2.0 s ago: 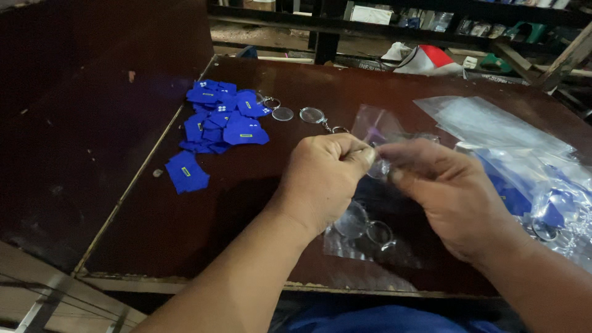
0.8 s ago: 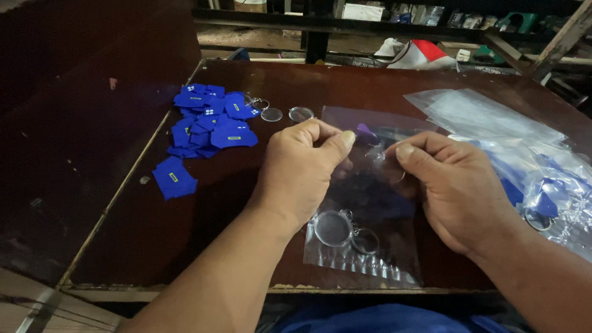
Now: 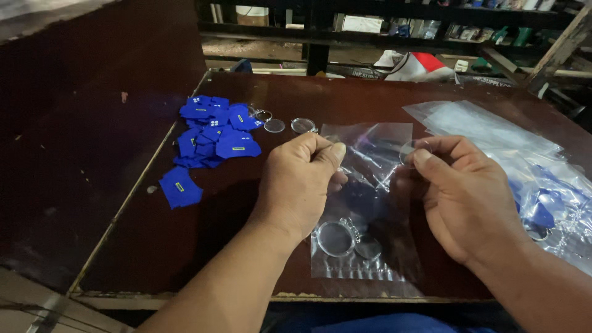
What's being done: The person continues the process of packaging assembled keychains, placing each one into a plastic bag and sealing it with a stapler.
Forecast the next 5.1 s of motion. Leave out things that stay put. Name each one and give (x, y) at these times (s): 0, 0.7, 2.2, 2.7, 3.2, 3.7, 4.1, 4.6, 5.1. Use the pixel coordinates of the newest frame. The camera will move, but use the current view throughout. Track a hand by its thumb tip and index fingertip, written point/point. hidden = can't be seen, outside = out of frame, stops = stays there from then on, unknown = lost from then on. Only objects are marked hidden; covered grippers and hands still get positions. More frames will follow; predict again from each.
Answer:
clear plastic bag with keychain: (365, 200) (368, 205) (356, 187) (355, 186) (364, 191) (364, 197) stops
clear round plastic disc: (413, 154) (411, 110) (387, 228) (382, 193) (377, 155) (372, 114) (378, 122) (374, 132) (376, 132)
left hand: (341, 146)/(340, 167) (346, 157)/(343, 166) (332, 142)/(332, 157) (332, 144)/(335, 155) (338, 145)/(337, 161) (352, 151)/(339, 164) (346, 149)/(340, 161) stops
right hand: (415, 155)/(421, 147) (419, 108)/(422, 103) (414, 167)/(405, 160) (383, 219)/(378, 205) (424, 159)/(409, 145) (377, 102)/(380, 104) (384, 110)/(378, 116) (377, 121)/(378, 126) (377, 116)/(375, 123)

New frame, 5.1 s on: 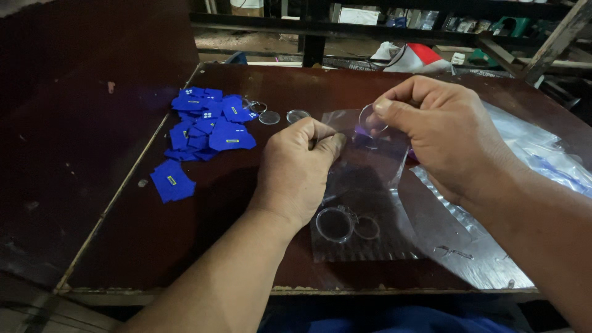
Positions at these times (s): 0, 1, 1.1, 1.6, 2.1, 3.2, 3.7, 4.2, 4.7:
clear plastic bag with keychain: (364, 185) (369, 159) (374, 158) (382, 157) (378, 163) stops
clear round plastic disc: (374, 119) (393, 208) (396, 208) (401, 208) stops
blue cutout piece with yellow label: (172, 180) (172, 180) (172, 180) (172, 180) (172, 180) (183, 161) (190, 169) (224, 180) (211, 180)
left hand: (343, 138)/(339, 150) (350, 142)/(342, 151) (348, 151)/(340, 153) (353, 148)/(346, 152) (287, 134)/(292, 124) (170, 154)/(164, 127) (178, 164)/(172, 130) (198, 160)/(177, 171) (197, 169)/(184, 175)
right hand: (375, 103)/(373, 111) (404, 92)/(403, 77) (406, 92)/(407, 72) (403, 149)/(402, 140) (403, 154)/(397, 152) stops

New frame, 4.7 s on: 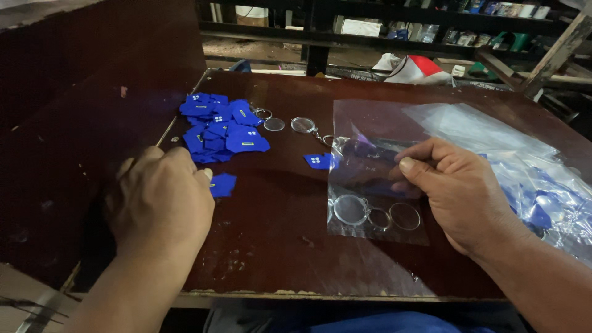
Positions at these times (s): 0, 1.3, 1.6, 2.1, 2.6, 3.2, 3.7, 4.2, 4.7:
clear plastic bag with keychain: (377, 172) (373, 178) (373, 180) (373, 184) (372, 185) (377, 189) (379, 185) stops
blue cutout piece with yellow label: (216, 185) (341, 79) (397, 77) (372, 122) (371, 109) (366, 126) (361, 109) (366, 112) (375, 114)
left hand: (203, 174)/(190, 180) (324, 76)/(325, 78) (379, 62)/(372, 81) (358, 110)/(349, 124) (349, 105)/(358, 110) (350, 122)/(365, 123) (343, 101)/(356, 98) (347, 104)/(359, 99) (358, 105)/(372, 100)
right hand: (402, 162)/(398, 160) (396, 162)/(394, 173) (395, 166)/(385, 167) (394, 165)/(392, 177) (395, 166)/(394, 170) (397, 169)/(392, 170) (399, 164)/(399, 171) (401, 158)/(402, 169) (407, 155)/(405, 167)

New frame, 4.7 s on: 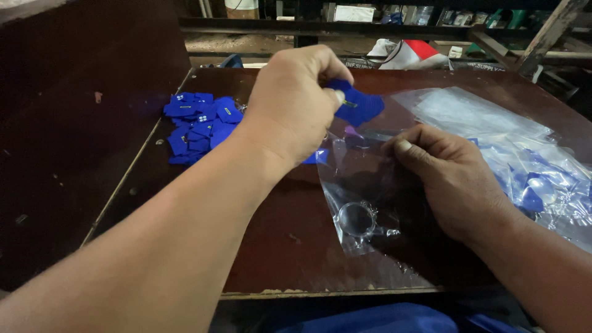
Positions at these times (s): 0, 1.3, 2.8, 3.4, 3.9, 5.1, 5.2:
clear plastic bag with keychain: (368, 174) (375, 180) (381, 167) (252, 139) (274, 146) (332, 172) (332, 172)
clear round plastic disc: hidden (414, 218) (413, 209) hidden hidden (367, 199) (366, 198)
blue cutout piece with yellow label: (352, 104) (360, 114) (302, 190) (300, 194) (347, 206) (393, 161) (388, 155)
left hand: (339, 95)/(352, 90) (336, 94)/(373, 89) (291, 120)/(293, 127) (230, 127)/(238, 128) (243, 126)/(248, 120) (303, 139)/(315, 139) (306, 143)/(309, 144)
right hand: (393, 144)/(391, 156) (393, 148)/(390, 147) (400, 140)/(395, 134) (322, 201)/(310, 184) (346, 199)/(340, 183) (393, 158)/(382, 130) (387, 161)/(397, 135)

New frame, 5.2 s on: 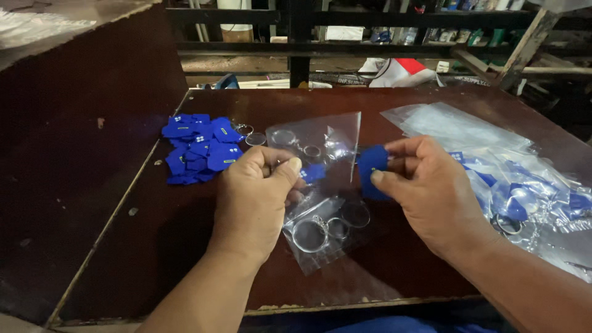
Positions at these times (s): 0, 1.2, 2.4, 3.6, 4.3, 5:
clear plastic bag with keychain: (322, 190) (352, 208) (344, 200) (342, 201) stops
clear round plastic disc: (355, 214) (383, 245) (369, 237) (368, 237) stops
blue cutout piece with yellow label: (375, 172) (345, 138) (368, 100) (365, 123) stops
left hand: (297, 163)/(299, 165) (338, 176)/(337, 182) (320, 168)/(323, 176) (322, 167)/(319, 176) (321, 166)/(320, 174) (316, 164)/(317, 172)
right hand: (374, 177)/(383, 152) (341, 131)/(336, 139) (371, 97)/(372, 90) (368, 123)/(370, 130) (371, 122)/(364, 126) (379, 123)/(373, 125)

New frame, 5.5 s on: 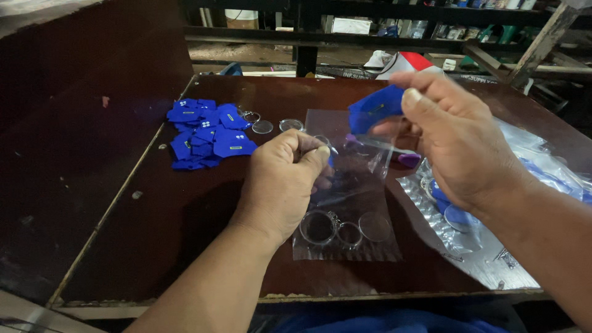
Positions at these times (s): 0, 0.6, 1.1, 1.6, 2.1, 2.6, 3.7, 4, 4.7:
clear plastic bag with keychain: (349, 187) (347, 185) (349, 184) (348, 186) (346, 191) (345, 190) (363, 162) (351, 183) (349, 175)
blue cutout piece with yellow label: (376, 109) (365, 106) (366, 106) (345, 134) (344, 146) (347, 147) (356, 173) (353, 195) (348, 181)
left hand: (326, 149)/(327, 158) (324, 149)/(326, 155) (326, 150)/(326, 155) (328, 152)/(331, 156) (329, 154)/(332, 159) (328, 152)/(332, 159) (341, 170)/(338, 162) (341, 149)/(336, 162) (326, 167)/(323, 158)
right hand: (407, 95)/(390, 79) (398, 122)/(387, 100) (391, 122)/(378, 83) (367, 122)/(359, 130) (368, 137)/(353, 115) (373, 136)/(359, 109) (402, 96)/(399, 78) (391, 131)/(387, 107) (378, 158)/(370, 157)

